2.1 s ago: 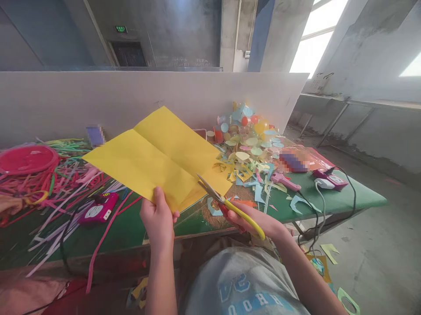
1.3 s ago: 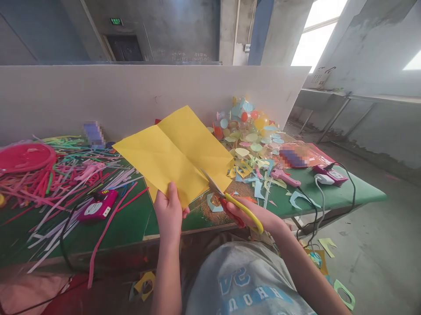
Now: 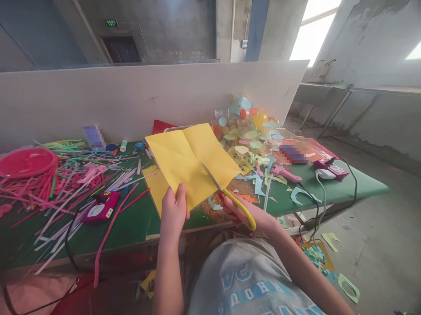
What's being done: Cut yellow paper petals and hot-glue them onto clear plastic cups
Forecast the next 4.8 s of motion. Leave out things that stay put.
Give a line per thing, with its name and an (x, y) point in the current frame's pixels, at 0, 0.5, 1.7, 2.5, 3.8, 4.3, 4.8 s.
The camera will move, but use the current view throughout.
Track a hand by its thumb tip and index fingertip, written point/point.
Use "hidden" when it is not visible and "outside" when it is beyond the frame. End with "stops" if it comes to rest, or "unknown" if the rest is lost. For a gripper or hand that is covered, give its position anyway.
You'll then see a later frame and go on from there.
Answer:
yellow and red handled scissors: (227, 194) (228, 193) hidden (235, 187) hidden (222, 168) (219, 180)
creased yellow paper sheet: (191, 163) (196, 163) (206, 172) (209, 176) (210, 185) (182, 178) (163, 169)
left hand: (185, 183)/(187, 189) (189, 184)/(191, 191) (204, 191)/(200, 201) (205, 194)/(204, 200) (209, 201)/(210, 204) (190, 190)/(189, 197) (175, 187)/(173, 184)

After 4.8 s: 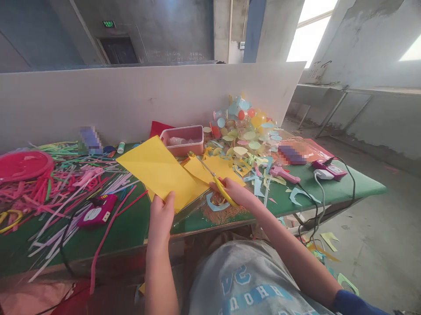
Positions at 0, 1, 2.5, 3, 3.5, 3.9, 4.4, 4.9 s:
yellow and red handled scissors: (218, 182) (225, 209) (211, 194) (211, 190) (223, 182) (221, 201) stops
creased yellow paper sheet: (161, 171) (201, 194) (175, 169) (171, 162) (161, 163) (168, 163) (170, 163) (187, 165)
left hand: (174, 190)/(172, 186) (197, 198)/(198, 190) (170, 186)/(166, 192) (167, 186)/(164, 191) (159, 186)/(160, 193) (163, 184)/(167, 190) (165, 185)/(167, 192) (177, 185)/(177, 193)
right hand: (208, 187)/(220, 191) (212, 175)/(208, 186) (212, 203)/(219, 194) (214, 196)/(219, 194) (218, 191)/(222, 195) (215, 212)/(225, 215) stops

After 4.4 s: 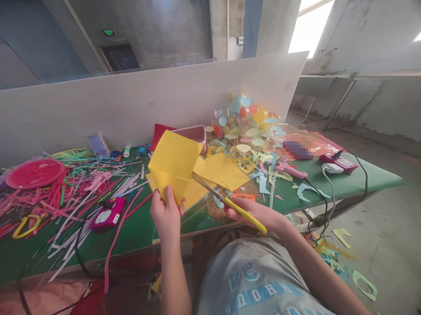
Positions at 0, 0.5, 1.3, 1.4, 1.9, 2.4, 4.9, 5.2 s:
yellow and red handled scissors: (227, 201) (227, 202) (229, 202) (229, 201) (227, 200) (219, 198) (260, 180) (263, 179)
creased yellow paper sheet: (174, 164) (191, 165) (204, 169) (207, 171) (211, 180) (204, 182) (196, 181) (193, 176)
left hand: (170, 186)/(173, 193) (182, 186)/(182, 193) (192, 186)/(191, 195) (197, 187)/(195, 195) (203, 191)/(202, 197) (198, 190)/(198, 198) (187, 186)/(184, 186) (194, 188)/(182, 185)
right hand: (224, 211)/(231, 217) (222, 212)/(233, 216) (225, 213)/(231, 218) (226, 211)/(229, 217) (224, 208)/(223, 213) (209, 202)/(223, 216) (250, 179)/(252, 193) (252, 179)/(252, 192)

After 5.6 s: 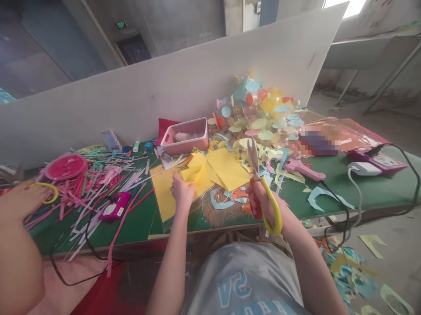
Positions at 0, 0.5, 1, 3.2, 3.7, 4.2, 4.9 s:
yellow and red handled scissors: (261, 185) (250, 189) (250, 187) (263, 182) (265, 182) (255, 188) (252, 187)
creased yellow paper sheet: (190, 173) (157, 171) (148, 167) (162, 172) stops
yellow paper half sheet: (228, 168) (228, 168) (228, 168) (225, 166) (217, 168) (200, 194) (209, 202)
left hand: (190, 184)/(179, 174) (156, 181)/(140, 168) (156, 173)/(149, 158) (236, 189)/(232, 174) (208, 182)/(216, 180) (191, 198)/(198, 201) (212, 197)/(212, 191)
right hand: (251, 182)/(251, 200) (240, 189)/(238, 204) (240, 188)/(240, 207) (256, 178)/(250, 193) (257, 177)/(251, 193) (247, 180)/(243, 201) (244, 182)/(239, 199)

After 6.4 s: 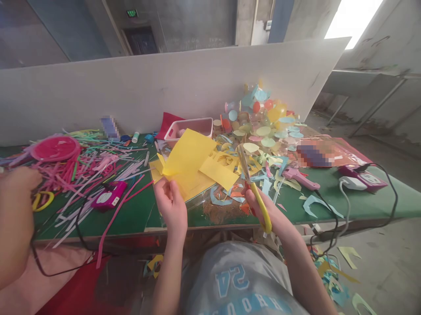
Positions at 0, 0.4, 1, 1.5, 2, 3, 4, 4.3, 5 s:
yellow and red handled scissors: (253, 187) (235, 203) (233, 205) (235, 207) (235, 207) (236, 208) (236, 207) (236, 208) (234, 204)
yellow paper half sheet: (187, 161) (168, 168) (193, 161) (207, 167) (207, 168) (207, 167) (208, 167) (209, 169) (214, 183)
left hand: (176, 181)/(172, 178) (178, 180)/(173, 183) (184, 179)/(184, 186) (193, 181)/(192, 187) (195, 180)/(192, 186) (194, 181)/(192, 185) (194, 181)/(192, 185) (197, 182)/(195, 186) (211, 188)/(204, 195)
right hand: (244, 192)/(248, 203) (228, 214)/(237, 217) (226, 215)/(233, 220) (227, 215)/(236, 221) (230, 217)/(237, 223) (229, 217)/(235, 223) (229, 214)/(244, 223) (233, 222)/(237, 225) (227, 216)/(230, 219)

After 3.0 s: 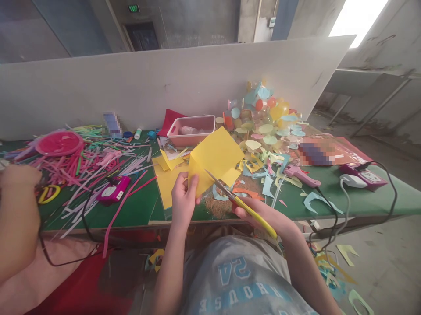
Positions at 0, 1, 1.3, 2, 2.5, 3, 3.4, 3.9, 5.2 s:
yellow and red handled scissors: (238, 201) (238, 201) (238, 201) (236, 198) (238, 192) (240, 190) (242, 189) stops
yellow paper half sheet: (212, 160) (213, 160) (214, 162) (220, 175) (210, 184) (202, 183) (176, 159) (167, 161) (163, 157)
left hand: (198, 175)/(195, 179) (198, 175)/(195, 179) (200, 176)/(198, 180) (214, 182)/(207, 189) (214, 182)/(208, 180) (203, 180)/(200, 180) (172, 160)/(172, 157) (161, 163)/(157, 152) (165, 156)/(156, 153)
right hand: (232, 209)/(236, 216) (232, 207)/(245, 217) (236, 213)/(239, 218) (230, 208)/(232, 212) (227, 193)/(242, 211) (227, 191)/(236, 205) (231, 188)/(237, 205) stops

